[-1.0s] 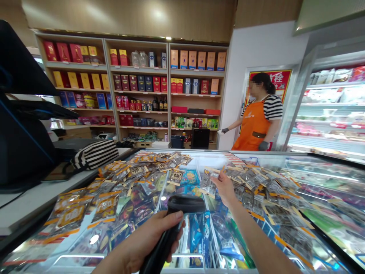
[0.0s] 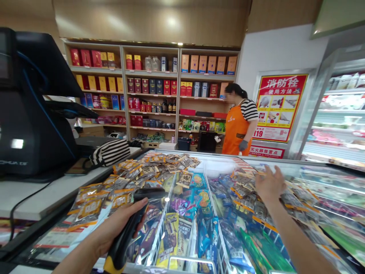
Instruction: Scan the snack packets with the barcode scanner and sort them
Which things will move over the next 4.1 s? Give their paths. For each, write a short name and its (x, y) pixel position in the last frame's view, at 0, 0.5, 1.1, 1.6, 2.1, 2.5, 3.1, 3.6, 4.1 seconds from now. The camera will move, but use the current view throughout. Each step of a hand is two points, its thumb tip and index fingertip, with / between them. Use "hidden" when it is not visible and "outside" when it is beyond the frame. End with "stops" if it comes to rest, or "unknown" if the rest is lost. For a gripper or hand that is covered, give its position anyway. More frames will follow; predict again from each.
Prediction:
black handheld barcode scanner: (133, 221) (125, 223) (153, 228) (174, 228) (177, 228) (179, 228) (181, 226) (179, 223) (167, 221)
clear snack packet with cream edges: (185, 179) (184, 182) (222, 181) (224, 182) (222, 183) (221, 184) (221, 184) (221, 184) (231, 181)
left hand: (149, 200)/(149, 215) (139, 204)/(137, 221) (169, 209)/(165, 222) (187, 214)/(182, 227) (188, 215)/(184, 230) (192, 212)/(187, 224) (195, 207)/(193, 221) (193, 207)/(191, 220) (181, 202)/(178, 214)
right hand: (254, 174)/(260, 167) (184, 186)/(186, 187) (225, 181)/(221, 176) (225, 179)/(224, 176) (224, 180)/(225, 178) (223, 181)/(224, 180) (223, 182)/(225, 180) (224, 182)/(226, 181) (234, 177)/(234, 174)

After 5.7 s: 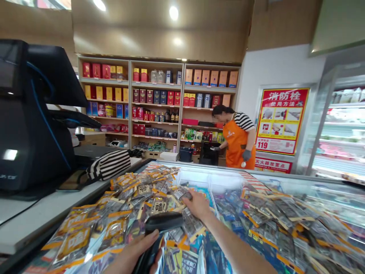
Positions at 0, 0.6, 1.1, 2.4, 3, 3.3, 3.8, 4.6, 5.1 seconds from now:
black handheld barcode scanner: (153, 244) outside outside outside outside outside outside outside outside
clear snack packet with pale edges: (181, 195) hidden hidden (235, 242) (229, 237) (230, 234) (239, 215) (240, 217) (286, 204)
left hand: (159, 230)/(161, 246) (144, 262)/outside (158, 260)/outside (187, 252)/outside (182, 255)/outside (181, 255)/outside (193, 267)/outside outside (174, 253)/outside
right hand: (184, 198)/(188, 190) (201, 222)/(201, 214) (231, 222)/(230, 223) (234, 229)/(230, 226) (229, 225)/(226, 212) (235, 232)/(243, 234) (242, 206)/(239, 201) (242, 205)/(238, 200) (290, 192)/(288, 187)

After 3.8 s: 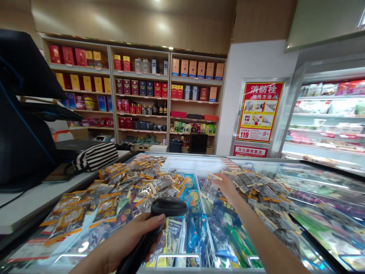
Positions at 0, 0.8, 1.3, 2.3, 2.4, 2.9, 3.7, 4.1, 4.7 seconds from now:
black handheld barcode scanner: (153, 230) (168, 237) (140, 225) (111, 240) (116, 239) (146, 237) (153, 236) (153, 234) (117, 233)
clear snack packet with pale edges: (210, 187) (211, 188) (245, 176) hidden hidden hidden hidden hidden hidden
clear snack packet with cream edges: hidden hidden hidden (177, 190) (185, 188) (197, 182) (199, 182) (199, 182) hidden
left hand: (165, 214)/(161, 230) (179, 223)/(175, 239) (152, 209)/(152, 227) (126, 218)/(127, 240) (131, 218)/(131, 239) (159, 217)/(158, 234) (168, 216)/(164, 231) (169, 212)/(166, 225) (135, 211)/(135, 226)
right hand: (212, 180)/(211, 177) (212, 180)/(211, 177) (248, 167)/(249, 164) (181, 183)/(182, 187) (189, 180)/(190, 184) (202, 177)/(204, 180) stops

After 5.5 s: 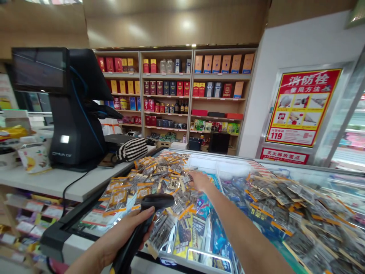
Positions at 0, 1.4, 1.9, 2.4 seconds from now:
black handheld barcode scanner: (141, 225) (191, 232) (184, 228) (157, 219)
clear snack packet with cream edges: (186, 181) (227, 186) (260, 187) (292, 187)
left hand: (154, 208)/(155, 223) (207, 221)/(201, 230) (199, 212)/(194, 223) (170, 205)/(169, 220)
right hand: (191, 185)/(188, 175) (230, 182)/(232, 179) unknown

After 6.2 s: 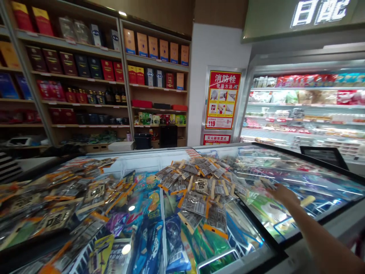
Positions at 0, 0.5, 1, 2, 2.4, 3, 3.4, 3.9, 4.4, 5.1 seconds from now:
clear snack packet with orange edges: hidden (82, 238) (82, 238) (124, 202) (125, 202) (183, 172) hidden hidden hidden hidden
clear snack packet with orange edges: hidden hidden outside outside outside outside outside (69, 238) (87, 234) (136, 201)
right hand: (262, 182)/(269, 182) (170, 214)/(169, 198) (117, 226)/(123, 218) (136, 182)/(140, 183) (136, 183)/(140, 184) (178, 173)/(182, 166) (38, 267)/(65, 251) (127, 194)/(129, 195) (136, 188)/(135, 192) (164, 178)/(166, 180)

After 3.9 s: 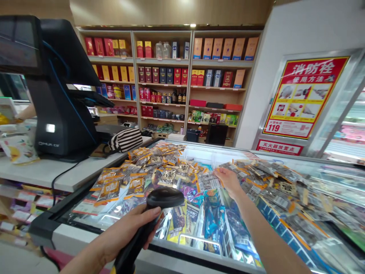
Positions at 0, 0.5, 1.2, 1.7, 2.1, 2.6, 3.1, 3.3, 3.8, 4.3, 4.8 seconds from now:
black handheld barcode scanner: (148, 222) (175, 224) (154, 219) (105, 230) (113, 227) (175, 218) (181, 217) (182, 221) (152, 208) (140, 213) (160, 215)
clear snack packet with orange edges: (208, 181) (219, 183) (232, 177) hidden hidden hidden hidden hidden hidden hidden hidden
clear snack packet with cream edges: hidden hidden hidden (154, 218) (184, 195) (221, 178) (222, 179) (223, 178) (258, 169) hidden hidden
clear snack packet with orange edges: (195, 170) (195, 170) (195, 170) (195, 170) (195, 170) (195, 170) (195, 170) (195, 170) (195, 170) (193, 173) (218, 178)
left hand: (161, 207)/(159, 223) (185, 215)/(181, 227) (168, 205)/(165, 217) (123, 209)/(123, 222) (129, 210)/(129, 224) (188, 207)/(185, 218) (195, 204)/(190, 217) (195, 209)/(190, 219) (166, 193)/(164, 206) (156, 196)/(155, 211) (173, 200)/(171, 211)
right hand: (214, 171)/(213, 172) (221, 169)/(218, 171) (241, 169)/(239, 171) (168, 203)/(178, 213) (193, 185)/(194, 188) (229, 171)/(228, 173) (230, 171)/(229, 174) (231, 170)/(231, 173) (268, 167)/(269, 167) (196, 178)/(192, 176) (229, 169)/(226, 169)

